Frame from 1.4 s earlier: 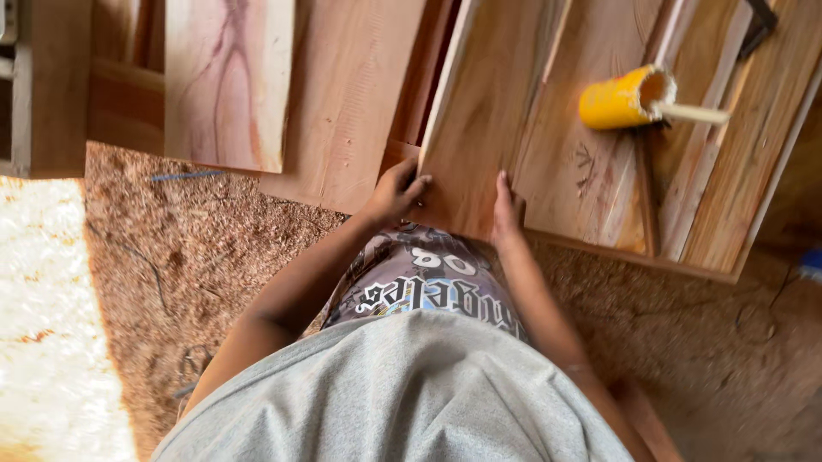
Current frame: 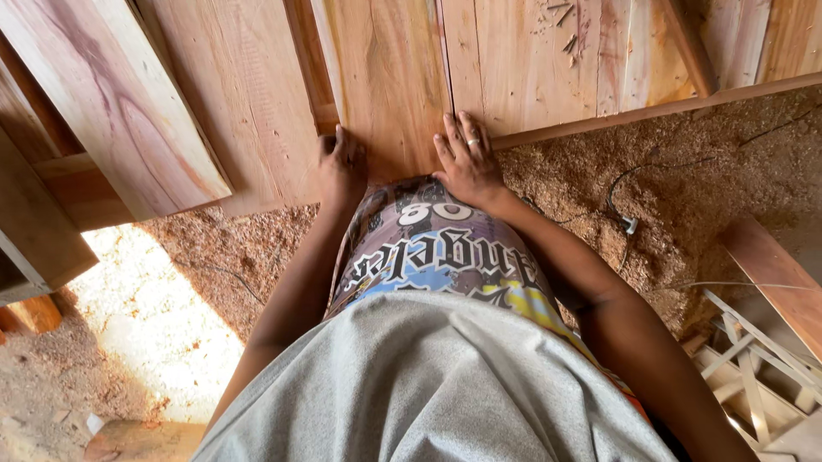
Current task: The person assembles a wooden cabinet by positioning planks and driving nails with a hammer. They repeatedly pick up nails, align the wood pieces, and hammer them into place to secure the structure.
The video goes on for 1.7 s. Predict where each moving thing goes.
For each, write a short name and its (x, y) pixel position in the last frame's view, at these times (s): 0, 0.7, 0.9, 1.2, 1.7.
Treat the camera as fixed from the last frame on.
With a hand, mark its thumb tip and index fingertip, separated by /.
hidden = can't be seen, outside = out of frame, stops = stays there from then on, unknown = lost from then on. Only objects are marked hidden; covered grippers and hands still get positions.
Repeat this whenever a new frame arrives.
light brown wooden plank: (387, 85) (399, 116) (405, 127) (403, 125) (403, 118)
left hand: (362, 148)/(342, 125) (384, 164)/(342, 119) (388, 183)/(348, 122) (379, 181)/(353, 121) (385, 174)/(358, 112)
right hand: (436, 179)/(438, 135) (446, 175)/(449, 125) (452, 171)/(456, 123) (453, 167)/(459, 126) (452, 156)/(460, 114)

